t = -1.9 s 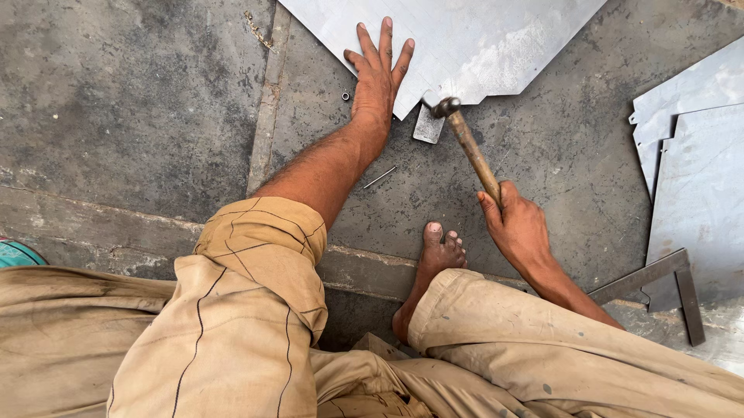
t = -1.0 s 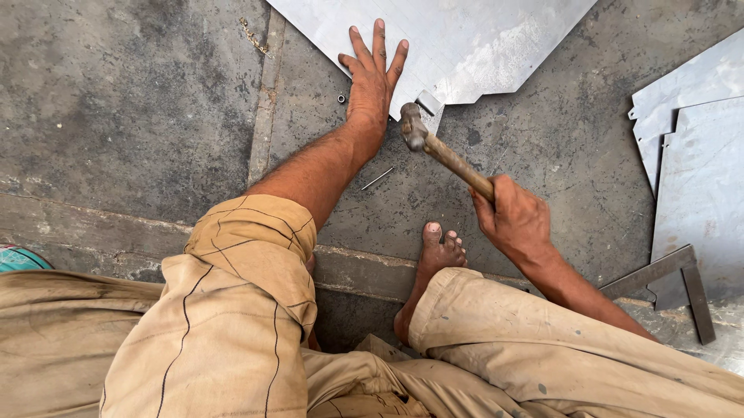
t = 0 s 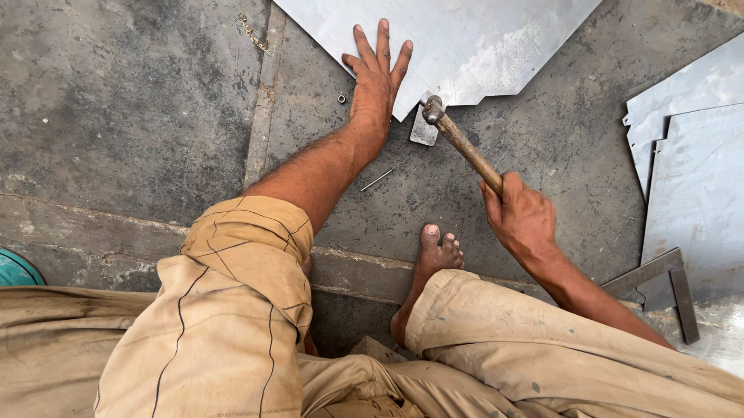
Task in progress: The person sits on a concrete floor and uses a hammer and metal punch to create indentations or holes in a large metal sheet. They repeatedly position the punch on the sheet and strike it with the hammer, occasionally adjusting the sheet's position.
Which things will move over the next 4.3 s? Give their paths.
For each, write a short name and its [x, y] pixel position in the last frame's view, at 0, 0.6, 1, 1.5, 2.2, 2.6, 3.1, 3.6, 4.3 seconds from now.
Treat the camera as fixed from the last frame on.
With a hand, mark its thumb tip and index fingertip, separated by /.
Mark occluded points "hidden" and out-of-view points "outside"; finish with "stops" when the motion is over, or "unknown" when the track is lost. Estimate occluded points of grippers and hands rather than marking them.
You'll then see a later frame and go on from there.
ball-peen hammer with wooden handle: [474, 158] [479, 204] [512, 144] [486, 169] [495, 148] [472, 146] [484, 157] [490, 175] [495, 151]
left hand: [356, 107]/[406, 37] [358, 106]/[408, 40] [354, 107]/[407, 38] [358, 108]/[407, 38] [368, 97]/[415, 33] [372, 98]/[418, 32] stops
right hand: [481, 184]/[504, 190] [491, 211]/[508, 212] [504, 182]/[516, 203] [486, 191]/[507, 198] [493, 175]/[512, 191] [480, 180]/[503, 189] [482, 188]/[500, 200] [482, 196]/[498, 210] [489, 190]/[503, 209]

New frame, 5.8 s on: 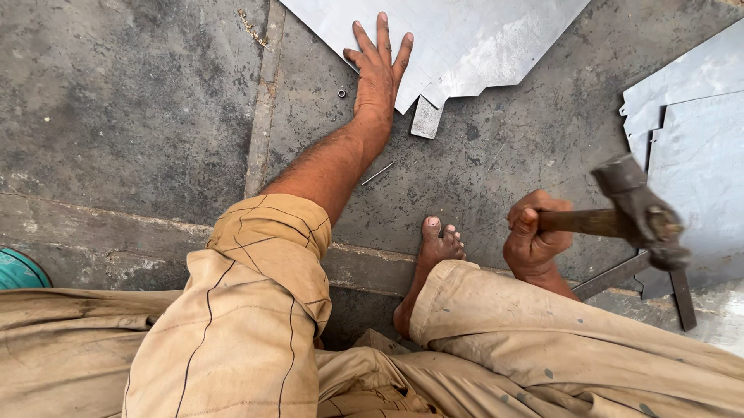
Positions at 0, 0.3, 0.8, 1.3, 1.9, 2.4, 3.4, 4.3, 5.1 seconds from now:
ball-peen hammer with wooden handle: [591, 222] [515, 147] [504, 160] [502, 169] [477, 152] [493, 143] [505, 160] [514, 213] [518, 230]
large notched metal sheet: [436, 37] [436, 37] [436, 37] [436, 37] [436, 37] [436, 37] [436, 37] [436, 37] outside
left hand: [363, 101]/[407, 38] [367, 101]/[407, 35] [355, 96]/[405, 34] [358, 100]/[406, 37] [360, 97]/[404, 32] [358, 99]/[403, 33] [354, 96]/[401, 36] [371, 93]/[390, 41] [376, 105]/[366, 108]
right hand: [527, 215]/[529, 208] [498, 192]/[502, 212] [487, 201]/[492, 217] [478, 198]/[488, 211] [467, 186]/[482, 200] [473, 171]/[484, 184] [481, 193]/[488, 207] [497, 230]/[497, 259] [504, 213]/[521, 227]

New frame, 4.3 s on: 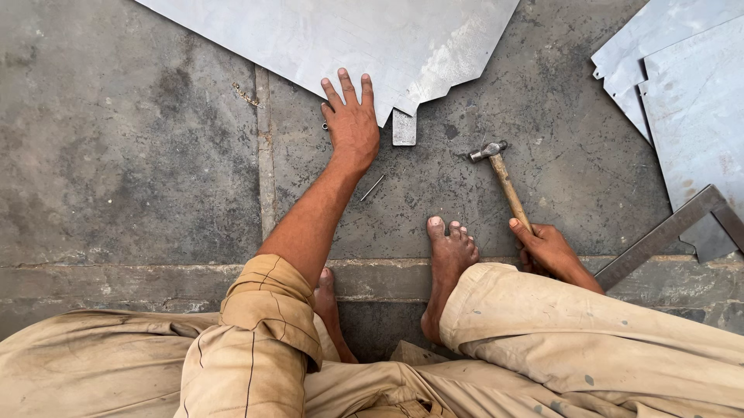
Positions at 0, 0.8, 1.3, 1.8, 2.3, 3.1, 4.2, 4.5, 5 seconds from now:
ball-peen hammer with wooden handle: [513, 200] [519, 215] [519, 215] [519, 215] [519, 215] [519, 215] [516, 200] [513, 204] [506, 209]
large notched metal sheet: [355, 44] [312, 9] outside outside hidden outside [342, 39] [338, 56] outside
left hand: [359, 122]/[363, 74] [361, 131]/[355, 136] [392, 112]/[390, 121] [355, 101]/[353, 116] unknown
right hand: [512, 221]/[521, 250] [515, 203]/[541, 213] [500, 211]/[508, 206] [481, 110]/[519, 45] outside [458, 62]/[441, 73] [498, 201]/[496, 203] [496, 202]/[497, 202] [487, 217]/[510, 213]

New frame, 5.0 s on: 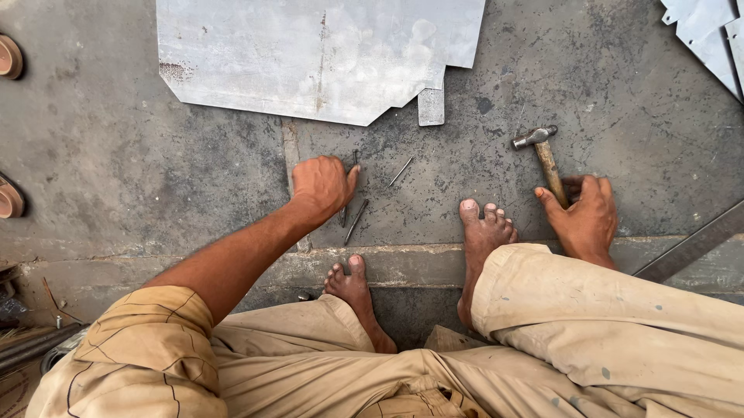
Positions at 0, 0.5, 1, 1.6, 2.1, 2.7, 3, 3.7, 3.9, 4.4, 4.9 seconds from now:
ball-peen hammer with wooden handle: [555, 183] [619, 150] [626, 197] [580, 147] outside [504, 120] [558, 90] outside [507, 113] [629, 35] [533, 102]
short flat steel chisel: [344, 207] [397, 130] [426, 33] [427, 40] [436, 56] [437, 68] [413, 37] [429, 47] [433, 60] [429, 45] [436, 59]
left hand: [355, 173]/[326, 188] [405, 137]/[400, 131] [439, 43]/[436, 44] [439, 53]/[436, 52] [444, 65]/[437, 61] [448, 70]/[436, 68] [431, 44]/[427, 49] [446, 54]/[430, 59] [448, 62]/[434, 64] [437, 56]/[436, 55] [445, 67]/[441, 65]
right hand: [537, 190]/[566, 184] [589, 167]/[587, 180] [550, 167]/[554, 185] [556, 162]/[563, 176] [624, 175]/[645, 132] [509, 160]/[537, 161] [546, 139]/[553, 163] [735, 194]/[695, 174] [505, 152]/[526, 159] [598, 117]/[597, 137] [528, 147]/[550, 163]

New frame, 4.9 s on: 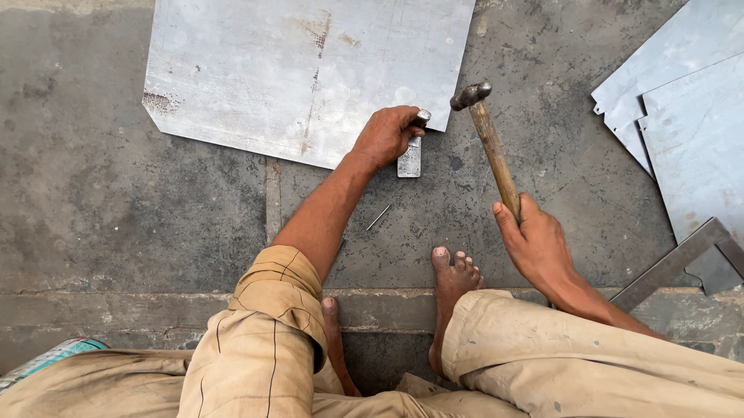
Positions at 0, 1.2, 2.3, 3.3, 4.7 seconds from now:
ball-peen hammer with wooden handle: [498, 163] [501, 239] [505, 220] stops
large notched metal sheet: [308, 70] [320, 95] [327, 57] [340, 56] [335, 60]
short flat steel chisel: [418, 122] [346, 184] [333, 146] [348, 158] [354, 164]
left hand: [422, 128]/[419, 126] [350, 162]/[352, 172] [330, 132]/[334, 148] [342, 146]/[345, 161] [346, 151]/[350, 164]
right hand: [497, 199]/[514, 214] [507, 239]/[523, 239] [424, 146]/[434, 145] [427, 146]/[423, 131] [421, 142]/[422, 142]

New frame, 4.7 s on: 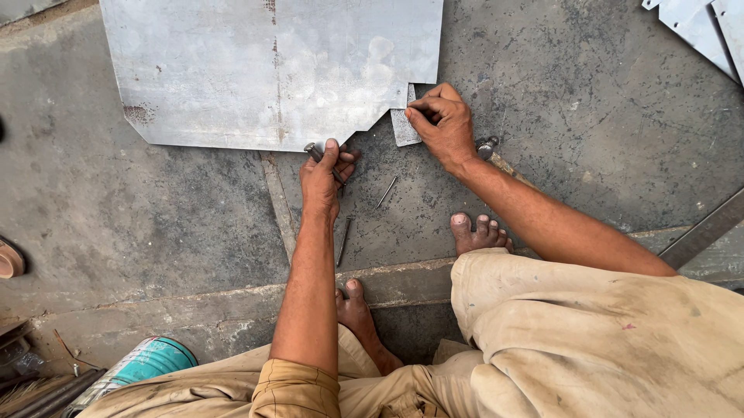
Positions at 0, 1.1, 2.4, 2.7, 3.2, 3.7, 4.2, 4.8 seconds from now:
ball-peen hammer with wooden handle: [517, 176] [517, 176] [501, 132] [506, 153] [518, 202] [535, 209] [511, 155] [495, 144]
large notched metal sheet: [273, 67] [282, 53] [207, 117] stops
short flat steel chisel: [323, 163] [325, 162] [302, 210] stops
thin dark metal punch: [343, 240] [343, 240] [359, 204] [351, 155] [351, 114] [359, 98] [367, 103] [373, 101]
left hand: [332, 141]/[342, 151] [334, 142]/[341, 150] [357, 187]/[363, 182] [353, 128]/[360, 122] [357, 97]/[360, 93] [373, 86]/[378, 84] [383, 96]/[392, 95] [389, 95]/[396, 94]
right hand: [406, 112]/[409, 112] [399, 112]/[407, 117] [494, 164]/[513, 163] [483, 121]/[494, 128] [478, 168]/[494, 181] [488, 175]/[499, 186] [493, 173]/[512, 194] [460, 180]/[481, 171]

